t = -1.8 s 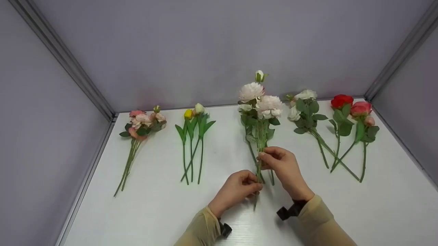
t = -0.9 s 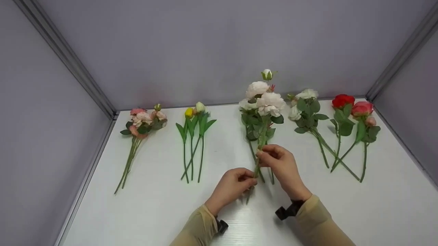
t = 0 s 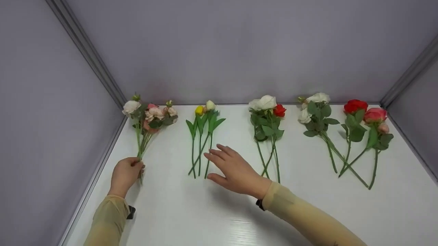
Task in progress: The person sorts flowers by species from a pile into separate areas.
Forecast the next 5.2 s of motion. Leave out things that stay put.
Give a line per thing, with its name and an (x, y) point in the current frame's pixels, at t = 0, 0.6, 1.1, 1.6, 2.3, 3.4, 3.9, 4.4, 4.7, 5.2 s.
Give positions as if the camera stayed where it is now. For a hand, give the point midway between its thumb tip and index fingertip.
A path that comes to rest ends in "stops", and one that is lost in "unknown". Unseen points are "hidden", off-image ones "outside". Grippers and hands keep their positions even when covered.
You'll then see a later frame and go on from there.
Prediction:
pale pink peony stem: (138, 130) (137, 131) (140, 131) (137, 131) (130, 136) stops
white peony stem: (322, 131) (322, 131) (322, 131) (322, 131) (322, 131) (322, 131) (323, 132) (322, 121) (293, 115) (243, 120)
left hand: (144, 160) (145, 162) (146, 161) (145, 161) (217, 159) (279, 210) unknown
right hand: (208, 163) (217, 165) (220, 166) (225, 164) (273, 142) (339, 153) (346, 161) (325, 154) (296, 155) (255, 167)

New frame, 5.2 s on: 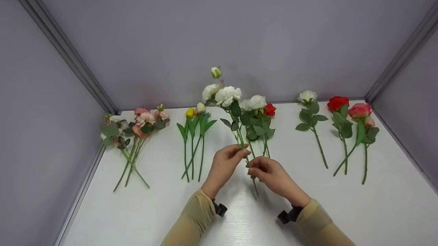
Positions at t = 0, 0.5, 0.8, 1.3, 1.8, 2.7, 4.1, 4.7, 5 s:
white peony stem: (234, 122) (240, 122) (243, 123) (247, 125) (248, 124) (219, 121) (129, 135) stops
left hand: (249, 148) (248, 150) (248, 151) (244, 148) (244, 152) (223, 150) (152, 142) (271, 183) (300, 206)
right hand: (248, 167) (243, 178) (240, 182) (239, 184) (240, 185) (235, 184) (232, 165) (321, 142) (321, 150)

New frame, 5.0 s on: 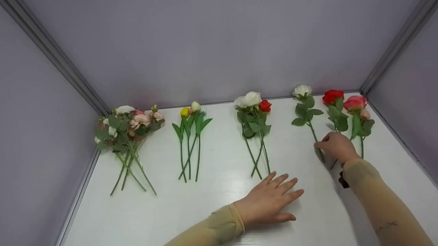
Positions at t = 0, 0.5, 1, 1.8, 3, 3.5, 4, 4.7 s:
white rose: (309, 120) (308, 123) (299, 116) (233, 127) (233, 127) (234, 126) (238, 125) (280, 130)
left hand: (298, 202) (298, 203) (273, 167) (238, 143) (240, 147) (240, 147) (244, 147) (269, 178)
right hand: (318, 144) (318, 149) (301, 151) (244, 176) (240, 183) (240, 178) (243, 171) (282, 157)

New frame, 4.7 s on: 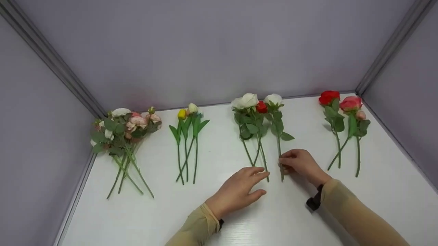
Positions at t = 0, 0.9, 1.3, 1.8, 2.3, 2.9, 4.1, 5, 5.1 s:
peach pink tulip: (350, 135) (350, 135) (351, 135) (330, 120) (265, 123) (267, 129) (259, 134) (197, 139) (197, 139)
left hand: (267, 180) (294, 206) (306, 213) (282, 179) (259, 165) (260, 175) (250, 168) (191, 160) (191, 160)
right hand: (279, 158) (341, 141) (341, 147) (322, 132) (263, 139) (263, 141) (257, 144) (218, 166) (220, 166)

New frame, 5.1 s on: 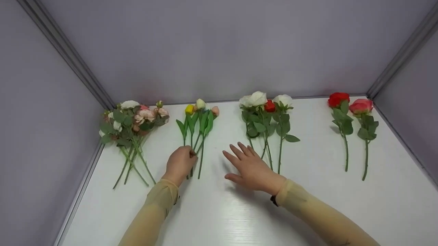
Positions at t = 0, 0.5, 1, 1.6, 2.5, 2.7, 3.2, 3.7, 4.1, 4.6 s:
large red rose: (343, 125) (343, 125) (343, 125) (344, 127) (344, 118) (321, 109) (241, 123) (235, 126) (239, 124) (247, 122)
left hand: (197, 156) (204, 149) (270, 177) (316, 205) (299, 186) (287, 168) (253, 143) (246, 145) stops
right hand: (225, 163) (244, 156) (326, 133) (344, 148) (336, 149) (315, 147) (255, 167) (247, 177) stops

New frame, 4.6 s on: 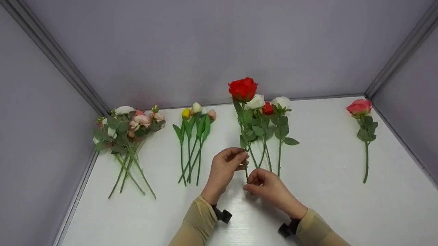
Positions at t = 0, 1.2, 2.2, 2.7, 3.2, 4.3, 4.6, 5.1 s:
large red rose: (245, 128) (245, 128) (278, 130) stops
coral pink rose: (366, 134) (366, 134) (366, 134) (366, 134) (366, 134) (367, 134) (360, 109) (246, 120)
left hand: (247, 151) (247, 151) (270, 194) (280, 197) (316, 194) (323, 202) (306, 179) (257, 138)
right hand: (247, 184) (246, 180) (287, 166) (302, 162) (361, 148) (365, 168) (349, 148) (264, 166)

